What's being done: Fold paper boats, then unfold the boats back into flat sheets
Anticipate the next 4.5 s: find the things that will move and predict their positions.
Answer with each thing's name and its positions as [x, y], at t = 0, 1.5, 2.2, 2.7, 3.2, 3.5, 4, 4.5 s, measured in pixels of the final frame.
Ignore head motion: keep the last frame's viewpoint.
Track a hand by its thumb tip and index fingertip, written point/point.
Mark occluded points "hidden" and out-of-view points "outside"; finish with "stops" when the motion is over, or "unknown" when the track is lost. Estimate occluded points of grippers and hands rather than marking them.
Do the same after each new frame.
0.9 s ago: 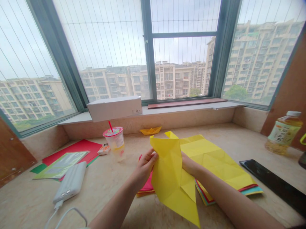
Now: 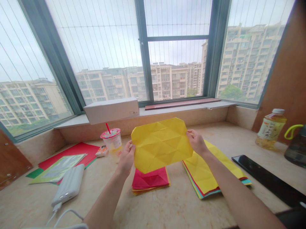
lemon-yellow creased paper sheet: [161, 144] [158, 151] [163, 143] [180, 174] [164, 164] [163, 163] [162, 159] [148, 147]
left hand: [139, 145]/[137, 141] [132, 143]/[134, 145] [136, 144]/[136, 142] [138, 144]/[152, 144] [151, 151]/[148, 141] [151, 152]/[148, 141] [147, 151]/[146, 143] [137, 144]/[132, 136]
right hand: [184, 133]/[184, 134] [183, 135]/[178, 135] [191, 129]/[189, 130] [182, 135]/[178, 134] [178, 139]/[174, 135] [176, 145]/[175, 134] [178, 143]/[173, 136] [176, 149]/[178, 158]

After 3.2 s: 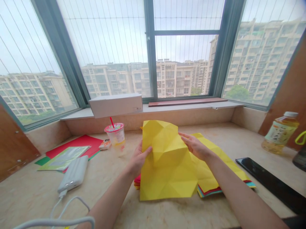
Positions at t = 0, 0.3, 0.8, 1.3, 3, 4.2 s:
lemon-yellow creased paper sheet: [166, 161] [164, 160] [162, 156] [149, 143] [202, 162] [217, 162]
left hand: [154, 147]/[150, 137] [153, 148]/[151, 137] [150, 146]/[149, 139] [140, 139]/[135, 131] [166, 166]/[169, 165] unknown
right hand: [182, 137]/[177, 133] [179, 143]/[178, 132] [181, 141]/[176, 134] [179, 147]/[180, 156] [192, 158]/[193, 150] [194, 167]/[189, 156]

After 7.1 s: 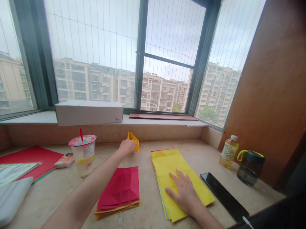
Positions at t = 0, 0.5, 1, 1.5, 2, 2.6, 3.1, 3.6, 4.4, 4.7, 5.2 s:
golden-yellow origami paper: [134, 142] [138, 169] [139, 171] [141, 174] [141, 172] [144, 172] [142, 172] [145, 164] [144, 167] [143, 167] [138, 170]
left hand: [137, 143]/[133, 146] [135, 174]/[137, 177] [134, 179]/[142, 167] [139, 181]/[146, 169] [134, 176]/[138, 162] [137, 180]/[145, 169] [133, 177]/[142, 169] [126, 177]/[138, 168] [132, 178]/[141, 170] [131, 179]/[141, 166] [125, 174]/[137, 162]
right hand: [167, 188]/[170, 174] [146, 167]/[145, 159] [145, 165]/[144, 158] [142, 167]/[146, 158] [146, 166]/[147, 158] [145, 169]/[146, 164] [145, 167]/[147, 161] [145, 168]/[141, 168] [147, 167]/[145, 173] [147, 162]/[148, 162] [151, 163]/[151, 175]

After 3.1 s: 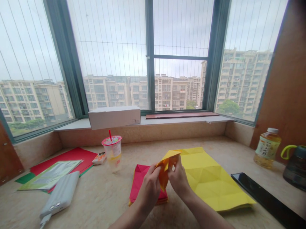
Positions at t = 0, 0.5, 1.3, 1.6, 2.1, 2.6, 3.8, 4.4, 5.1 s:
golden-yellow origami paper: [166, 169] [168, 161] [168, 164] [167, 164] [162, 166] [161, 167] [166, 163] [165, 162] [169, 165]
left hand: [158, 174]/[166, 165] [152, 173]/[161, 165] [157, 174]/[165, 166] [157, 175]/[165, 163] [150, 170]/[160, 159] [149, 170]/[154, 160] [158, 173]/[160, 159] [156, 173]/[159, 159] [159, 174]/[163, 161]
right hand: [169, 164]/[170, 158] [169, 165]/[164, 165] [171, 165]/[169, 170] [170, 159]/[170, 159] [174, 160]/[176, 172] [177, 163]/[181, 172] [179, 154]/[181, 163] [177, 156]/[173, 162] [170, 159]/[165, 170]

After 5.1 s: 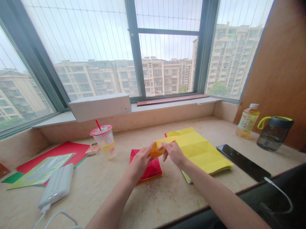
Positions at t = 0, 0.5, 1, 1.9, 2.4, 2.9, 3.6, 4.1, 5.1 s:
golden-yellow origami paper: [162, 147] [163, 141] [154, 142] [155, 144] [156, 140] [153, 135] [158, 141] [151, 137] [149, 135]
left hand: [152, 156]/[156, 144] [152, 155]/[154, 146] [147, 148]/[151, 146] [147, 149]/[151, 148] [142, 145]/[144, 137] [129, 141]/[128, 137] [135, 143]/[134, 140] [132, 142]/[131, 137] unknown
right hand: [162, 141]/[158, 151] [159, 147]/[155, 155] [160, 145]/[157, 144] [167, 145]/[167, 140] [174, 137]/[175, 133] [180, 132]/[183, 128] [184, 128]/[185, 127] [175, 134]/[173, 134] [171, 141]/[171, 140]

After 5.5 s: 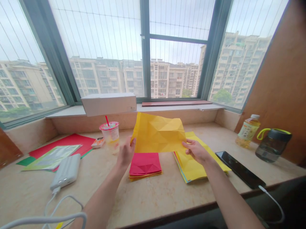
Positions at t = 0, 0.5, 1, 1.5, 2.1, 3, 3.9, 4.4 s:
golden-yellow origami paper: [159, 134] [206, 151] [201, 152] [198, 153] [193, 155] [189, 154] [183, 141] [184, 150]
stack of large multicolored paper sheets: [197, 162] [197, 162] [197, 162] [197, 162] [197, 162] [192, 158] [185, 146] [186, 155]
left hand: [136, 140]/[137, 137] [142, 145]/[143, 144] [147, 149]/[149, 149] [154, 161]/[156, 155] [193, 155]/[191, 150] [182, 149]/[174, 143] unknown
right hand: [180, 144]/[178, 141] [213, 163]/[212, 164] [209, 168]/[205, 167] [211, 162]/[206, 157] [202, 173]/[199, 170] [194, 145]/[196, 139] [194, 133]/[191, 131] [192, 143]/[190, 137]

